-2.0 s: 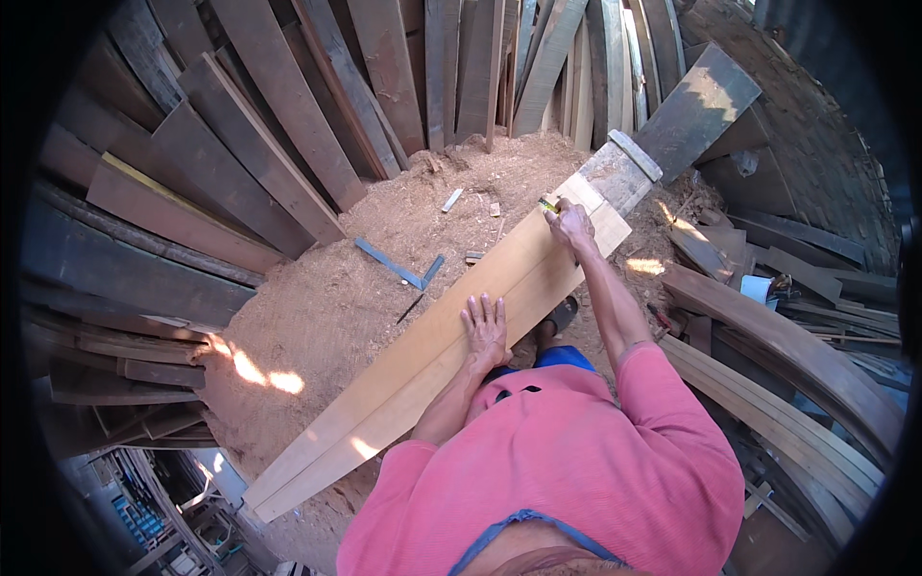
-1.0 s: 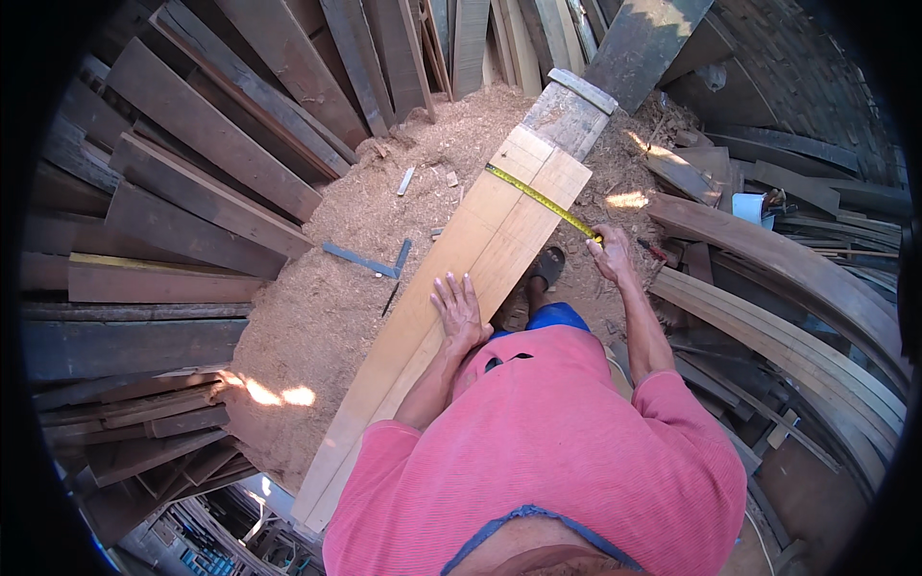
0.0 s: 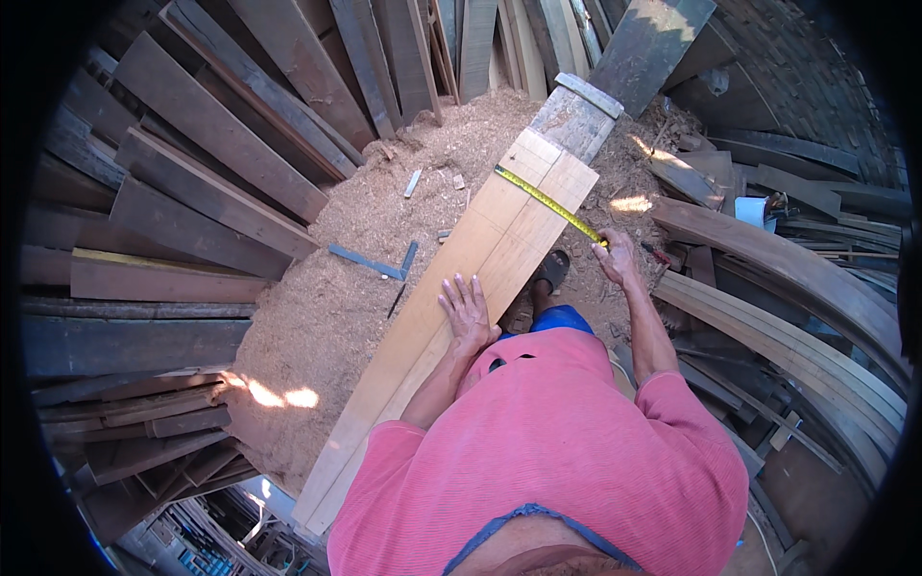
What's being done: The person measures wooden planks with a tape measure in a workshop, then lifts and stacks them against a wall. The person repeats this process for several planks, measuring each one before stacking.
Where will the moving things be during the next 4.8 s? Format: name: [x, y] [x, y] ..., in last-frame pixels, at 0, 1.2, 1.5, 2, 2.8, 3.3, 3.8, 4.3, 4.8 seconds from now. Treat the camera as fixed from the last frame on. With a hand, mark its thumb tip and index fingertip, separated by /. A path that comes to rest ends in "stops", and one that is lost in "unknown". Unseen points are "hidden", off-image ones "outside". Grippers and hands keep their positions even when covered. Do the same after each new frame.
yellow tape measure: [604, 243] [575, 122] [574, 119] [576, 130] stops
right hand: [594, 247]/[601, 235] [571, 126]/[581, 117] [571, 122]/[580, 108] [474, 259]/[461, 237] [402, 353]/[421, 340] [396, 432]/[402, 413] [406, 394]/[412, 379] [433, 359]/[437, 347] [439, 357]/[444, 345]

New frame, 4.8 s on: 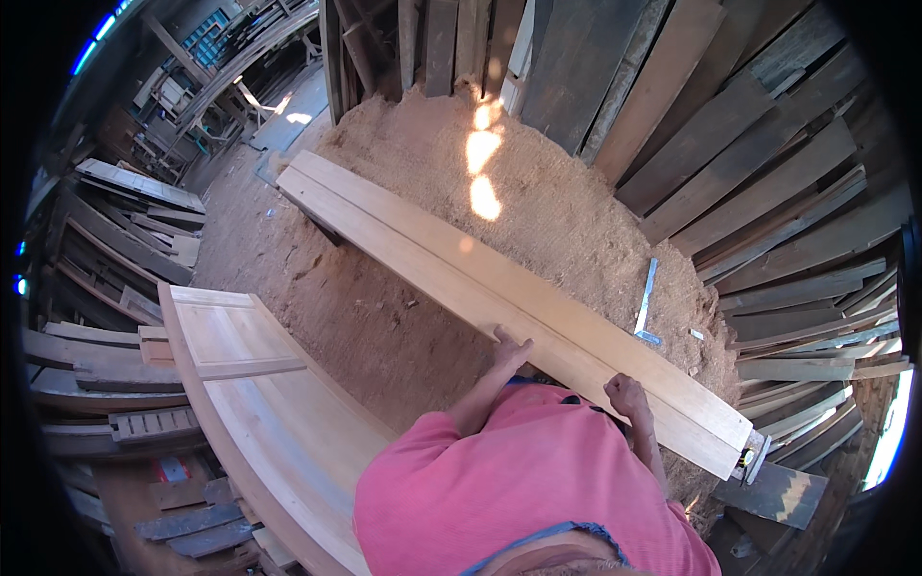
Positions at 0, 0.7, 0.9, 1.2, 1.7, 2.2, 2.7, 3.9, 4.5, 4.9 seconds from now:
long light wooden plank: [516, 327] [516, 327] [516, 327] [516, 327] [516, 327] [639, 397] [635, 405] [523, 344] [492, 323] [487, 323]
left hand: [532, 342]/[503, 332] [501, 328]/[498, 332] [488, 327]/[488, 331] [482, 319]/[481, 324] [490, 321]/[490, 333] [531, 351]/[528, 361] [519, 352]/[525, 356] [515, 356]/[514, 354] [516, 365]/[520, 362] [412, 299]/[430, 295]
right hand: [606, 385]/[612, 387] [644, 386]/[657, 378] [670, 426]/[684, 435] [675, 436]/[681, 453] [705, 453]/[717, 461] [714, 450]/[724, 458] [703, 460]/[711, 468] [588, 372]/[594, 361] [559, 383]/[569, 380] [580, 405]/[596, 402]

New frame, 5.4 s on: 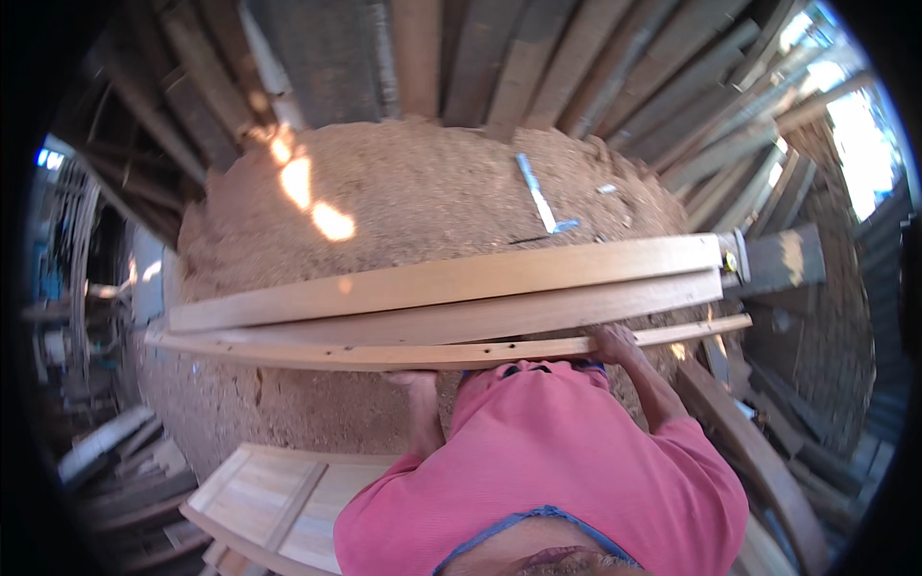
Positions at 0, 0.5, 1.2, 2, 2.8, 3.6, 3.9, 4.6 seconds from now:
long light wooden plank: [468, 354] [453, 330] [677, 314] [827, 406] [735, 549] outside outside outside
left hand: [378, 365]/[393, 338] [391, 311]/[406, 307] [806, 366]/[818, 360] [753, 444]/[799, 397] [733, 531]/[771, 518] [708, 571]/outside [700, 547]/[712, 558] [675, 417]/[673, 404]
right hand: [593, 357]/[601, 345] [581, 360]/[583, 344] [689, 388]/[699, 368] [823, 487]/[845, 445] outside/[781, 570] outside outside outside

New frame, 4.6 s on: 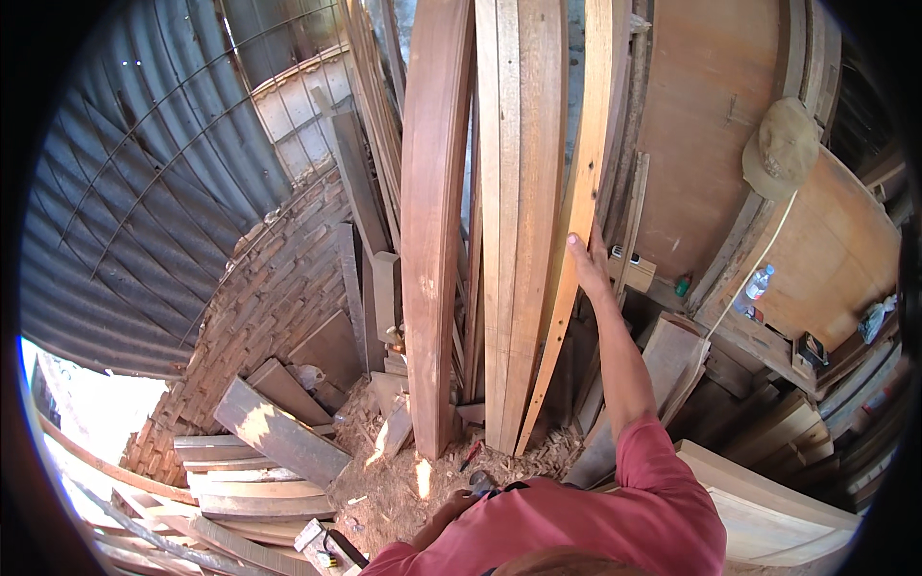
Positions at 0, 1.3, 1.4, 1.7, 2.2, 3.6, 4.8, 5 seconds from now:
long light wooden plank: [582, 202] [564, 300] [568, 300] [545, 360] [581, 218] [552, 304] stops
left hand: [478, 496]/[469, 493] [524, 389]/[498, 351] [537, 368]/[510, 321] [607, 269]/[599, 184] [582, 262]/[561, 205] [483, 528]/[471, 520] outside outside
right hand: [569, 232]/[589, 207] [552, 285]/[580, 256] [551, 297]/[582, 262] [546, 335]/[572, 295] [553, 294]/[591, 255] [494, 466]/[500, 462] outside outside

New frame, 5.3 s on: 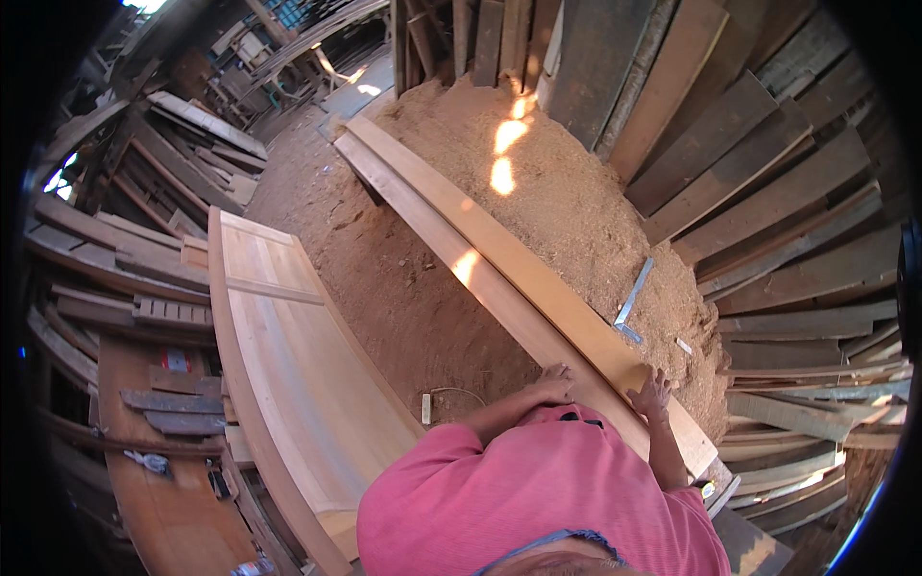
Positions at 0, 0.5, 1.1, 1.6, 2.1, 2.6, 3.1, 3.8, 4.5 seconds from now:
long light wooden plank: [545, 289] [547, 274] [522, 280] [524, 308] [497, 285] [533, 328] [543, 306] [704, 377] outside
left hand: [570, 402]/[573, 381] [563, 390]/[569, 381] [486, 291]/[490, 303] [484, 286]/[494, 291] [498, 320]/[514, 327] [467, 261]/[492, 265] [473, 229]/[502, 227] [660, 345]/[701, 343] outside
right hand: [629, 394]/[653, 366] [582, 372]/[602, 328] [570, 378]/[584, 340] [552, 373]/[573, 348] [542, 356]/[560, 361] [556, 400]/[580, 404] [566, 403]/[593, 407] [587, 474]/[611, 478] unknown

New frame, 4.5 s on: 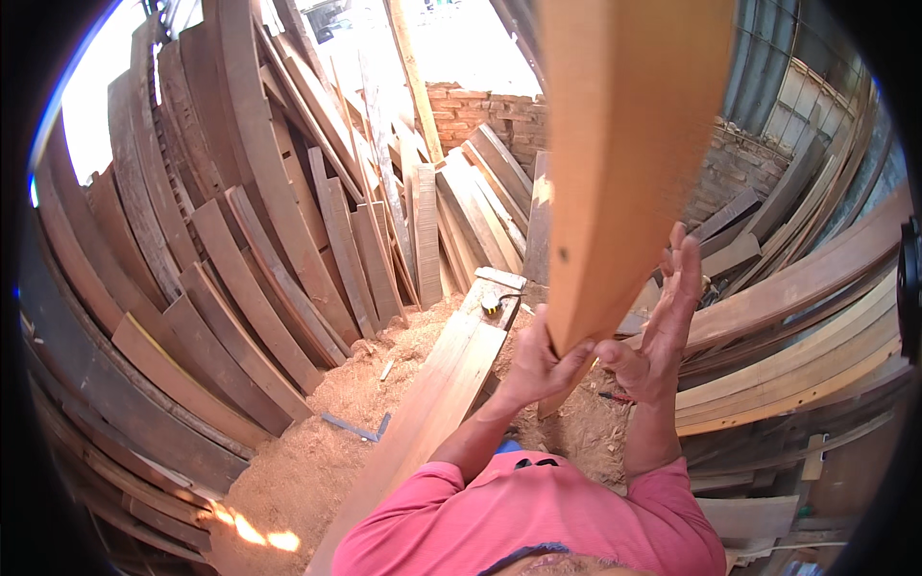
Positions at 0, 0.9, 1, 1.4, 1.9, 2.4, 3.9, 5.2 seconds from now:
long light wooden plank: [605, 230] [705, 340] [732, 355] [779, 475] [800, 501] [801, 497] [820, 405] [772, 421]
left hand: [588, 342]/[573, 310] [606, 407]/[644, 367] [625, 415]/[669, 369] [720, 463]/[778, 418] [757, 471]/[803, 436] [752, 464]/[797, 429] [647, 396]/[642, 390] [533, 450]/[525, 432]
right hand: [595, 342]/[684, 240] [688, 357]/[774, 291] [734, 353]/[807, 326] [843, 458]/[868, 460] unknown

